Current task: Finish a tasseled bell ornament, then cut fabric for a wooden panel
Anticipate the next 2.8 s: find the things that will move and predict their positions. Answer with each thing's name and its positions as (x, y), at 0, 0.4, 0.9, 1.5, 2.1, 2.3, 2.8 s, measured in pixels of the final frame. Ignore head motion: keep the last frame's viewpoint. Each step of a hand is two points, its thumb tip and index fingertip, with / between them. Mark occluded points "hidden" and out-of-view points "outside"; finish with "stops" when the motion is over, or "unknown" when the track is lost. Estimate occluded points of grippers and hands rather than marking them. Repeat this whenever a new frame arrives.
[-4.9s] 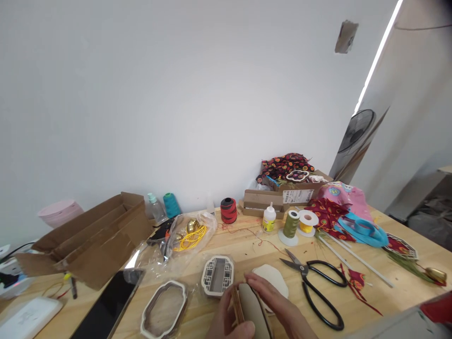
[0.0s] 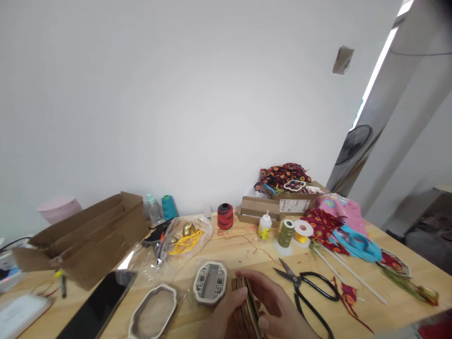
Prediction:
left hand: (246, 287)/(255, 297) (250, 290)/(255, 286) (252, 289)/(256, 288) (251, 289)/(256, 284) (253, 290)/(259, 281) stops
right hand: (263, 332)/(242, 275) (260, 328)/(248, 278) (255, 324)/(249, 276) (252, 320)/(249, 276) (252, 321)/(250, 278) (252, 319)/(251, 279) (252, 318)/(252, 282)

